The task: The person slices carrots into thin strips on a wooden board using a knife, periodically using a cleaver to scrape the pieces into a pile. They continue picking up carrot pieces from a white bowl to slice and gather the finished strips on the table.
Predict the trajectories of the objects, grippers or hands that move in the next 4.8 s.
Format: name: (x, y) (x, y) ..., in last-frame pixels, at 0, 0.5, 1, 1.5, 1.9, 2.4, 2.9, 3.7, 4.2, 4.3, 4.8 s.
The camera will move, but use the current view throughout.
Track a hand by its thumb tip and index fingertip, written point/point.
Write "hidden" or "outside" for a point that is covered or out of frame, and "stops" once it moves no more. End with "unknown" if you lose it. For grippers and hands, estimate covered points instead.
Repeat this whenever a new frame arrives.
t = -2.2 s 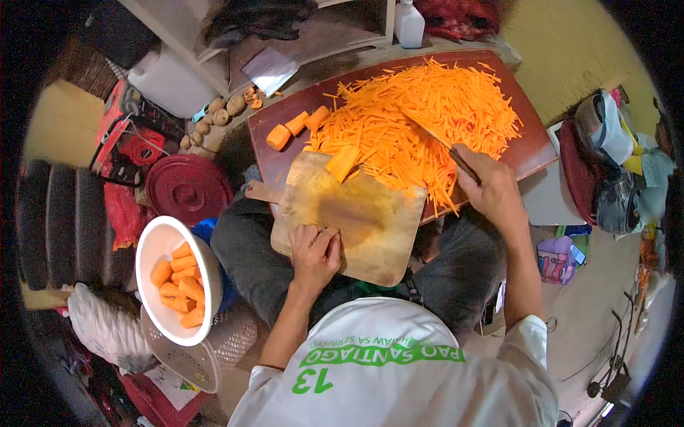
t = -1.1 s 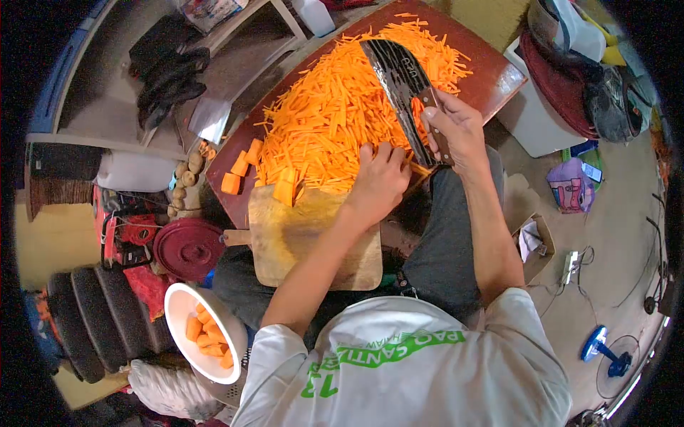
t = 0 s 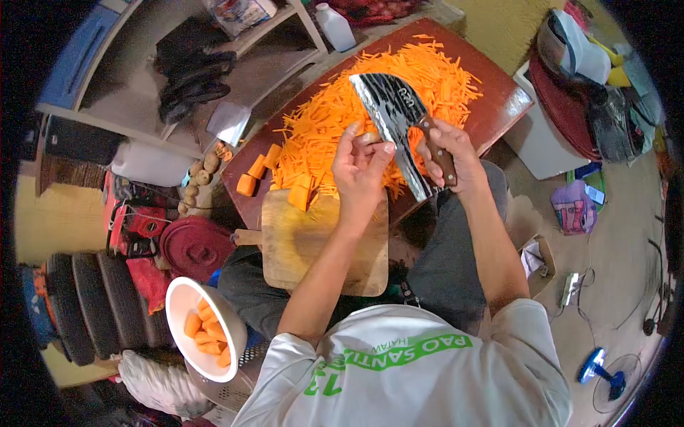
cleaver with patterned blade and wooden handle: (398, 123) (366, 150) (363, 154) (367, 139) (368, 137) (365, 143) (358, 153) (360, 150) (361, 155) (356, 163) (340, 225)
stack of carrot slices: (299, 197) (299, 197) (299, 197) (299, 197) hidden hidden hidden (300, 194) (296, 201) (302, 218) (319, 238)
left hand: (388, 144)/(369, 123) (355, 134)/(354, 124) (344, 138)/(341, 127) (335, 142)/(334, 131) (323, 138)/(319, 125) (323, 143)/(315, 128) (313, 140)/(313, 129) (311, 197)/(291, 175) (305, 207)/(286, 195) (308, 220)/(292, 210) (318, 251)/(306, 236)
right hand: (432, 128)/(418, 124) (400, 147)/(383, 145) (392, 148)/(377, 147) (400, 136)/(385, 135) (401, 137)/(386, 133) (400, 141)/(382, 139) (395, 150)/(377, 147) (394, 149)/(377, 144) (389, 155)/(375, 150) (385, 161)/(372, 156) (357, 239)/(350, 220)

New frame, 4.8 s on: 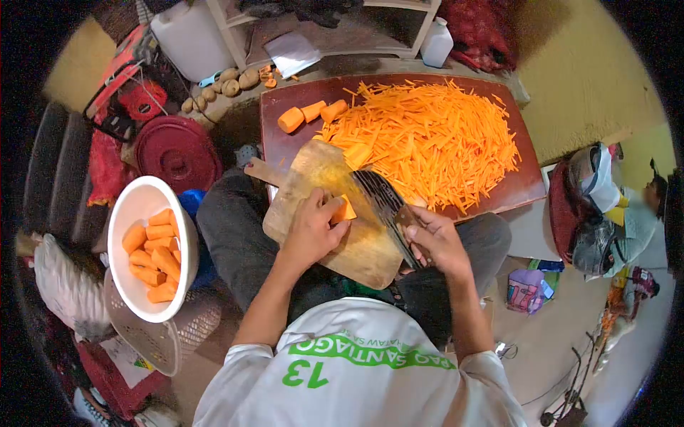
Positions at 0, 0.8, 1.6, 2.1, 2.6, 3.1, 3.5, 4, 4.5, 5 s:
cleaver with patterned blade and wooden handle: (389, 209) (359, 220) (354, 223) (358, 229) (353, 223) (350, 218) (344, 215) (352, 229) (343, 220) (339, 218)
left hand: (346, 223)/(341, 202) (340, 228)/(345, 204) (337, 225)/(343, 208) (341, 236)/(346, 218) (344, 237)/(351, 216) (344, 234)/(351, 216) (341, 236)/(347, 219) (339, 238)/(344, 223) stops
right hand: (404, 230)/(396, 210) (378, 256)/(376, 228) (369, 252)/(367, 230) (372, 264)/(374, 236) (366, 257)/(367, 228) (366, 253)/(369, 226) (363, 251)/(366, 221) (363, 260)/(363, 229) (357, 254)/(358, 225) (355, 251)/(355, 225)

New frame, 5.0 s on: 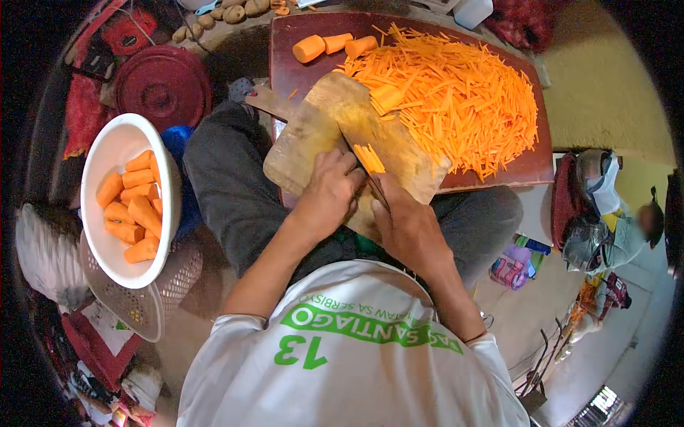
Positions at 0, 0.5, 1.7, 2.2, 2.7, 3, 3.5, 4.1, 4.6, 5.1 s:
cleaver with patterned blade and wooden handle: (363, 168) (373, 178) (372, 176) (363, 167) (368, 170) (363, 159) (370, 166) (361, 158) (376, 164) (414, 147)
left hand: (353, 192)/(366, 174) (351, 191)/(360, 175) (351, 187)/(358, 172) (354, 188)/(358, 174) (351, 194)/(356, 177) (349, 194)/(357, 173) (350, 190)/(356, 175) (350, 193)/(355, 173) (357, 176)/(354, 171) (358, 175)/(356, 172)
right hand: (379, 209)/(382, 178) (386, 219)/(386, 189) (379, 217)/(380, 192) (380, 207)/(376, 182) (379, 211)/(380, 187) (375, 203)/(376, 177) (381, 210)/(381, 185) (374, 200)/(374, 180) (396, 206)/(395, 180) (438, 180)/(441, 156)

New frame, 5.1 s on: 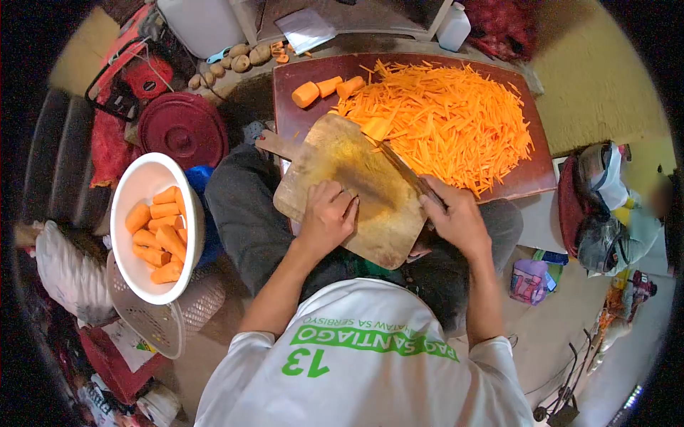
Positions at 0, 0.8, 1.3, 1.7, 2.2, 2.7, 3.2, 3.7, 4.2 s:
cleaver with patterned blade and wooden handle: (406, 173) (428, 190) (413, 191) (399, 205) (389, 218) (386, 204) stops
stack of carrot slices: (376, 128) hidden hidden (374, 129) (379, 123) (377, 123) (336, 144) stops
left hand: (354, 203)/(351, 200) (417, 172)/(421, 138) (406, 149)/(415, 128) (381, 130)/(377, 111) (385, 133)/(380, 117) (379, 128)/(371, 107) (345, 155)/(341, 128) (338, 151)/(336, 116) (339, 151)/(337, 116)
right hand: (424, 199)/(425, 177) (438, 220)/(430, 194) (431, 223)/(422, 195) (421, 242)/(419, 215) (406, 252)/(402, 227) (399, 240)/(399, 217) unknown

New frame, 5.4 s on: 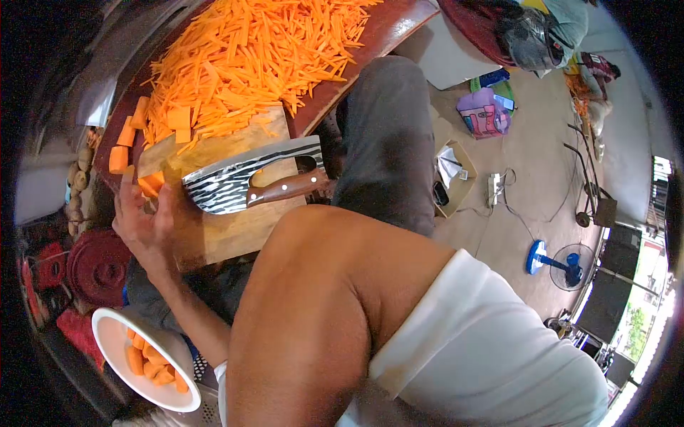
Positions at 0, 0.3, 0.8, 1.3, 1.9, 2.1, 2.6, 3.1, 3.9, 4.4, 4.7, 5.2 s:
cleaver with patterned blade and wooden handle: (250, 178) (250, 178) (250, 178) (250, 178) (250, 178) (250, 178) (250, 178) (248, 178) (234, 181) (254, 196) (225, 193) (215, 199)
stack of carrot slices: (152, 184) (153, 183) (153, 184) (154, 185) (156, 186) (164, 185) (173, 188) (207, 227) (210, 202) hidden hidden hidden
left hand: (159, 187)/(129, 167) (161, 187)/(130, 169) (163, 188)/(128, 168) (163, 188)/(129, 169) (170, 190)/(136, 169) (175, 190)/(144, 171) (186, 198)/(160, 177) (221, 235)/(195, 219) (222, 218)/(202, 203) (228, 217)/(212, 206) (229, 217)/(214, 203) (229, 224)/(211, 202)

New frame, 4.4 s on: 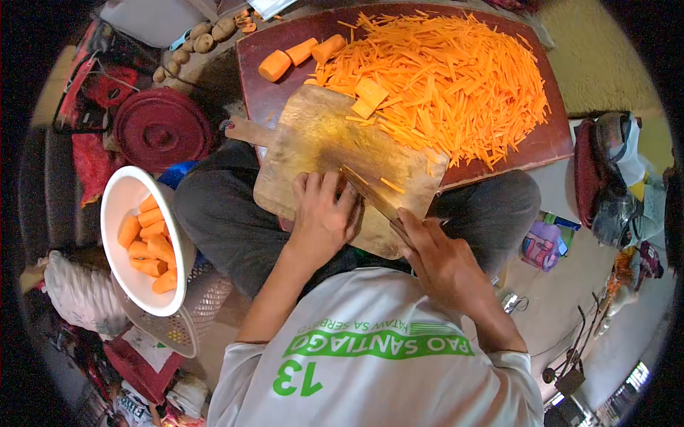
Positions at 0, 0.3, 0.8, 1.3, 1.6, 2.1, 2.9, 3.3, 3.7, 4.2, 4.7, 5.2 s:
cleaver with patterned blade and wooden handle: (381, 203) (358, 181) (346, 177) (359, 190) (354, 181) (367, 199) (360, 198) (361, 202) (364, 207) (356, 200) (343, 186) (340, 180)
left hand: (358, 206)/(352, 188) (356, 206)/(354, 187) (351, 211)/(355, 185) (343, 216)/(351, 187) (340, 211)/(349, 183) (347, 222)/(355, 198) (343, 220)/(353, 195) (342, 216)/(350, 196) (342, 214)/(348, 195) (343, 213)/(348, 195) (343, 212)/(348, 196) (342, 219)/(345, 198)
right hand: (407, 254)/(405, 211) (382, 226)/(376, 180) (377, 225)/(368, 181) (381, 239)/(374, 197) (377, 227)/(371, 184) (386, 249)/(378, 209) (381, 249)/(376, 212) (381, 248)/(378, 210) (375, 251)/(369, 214) (373, 251)/(367, 215) (365, 237)/(362, 200) (366, 230)/(360, 195)

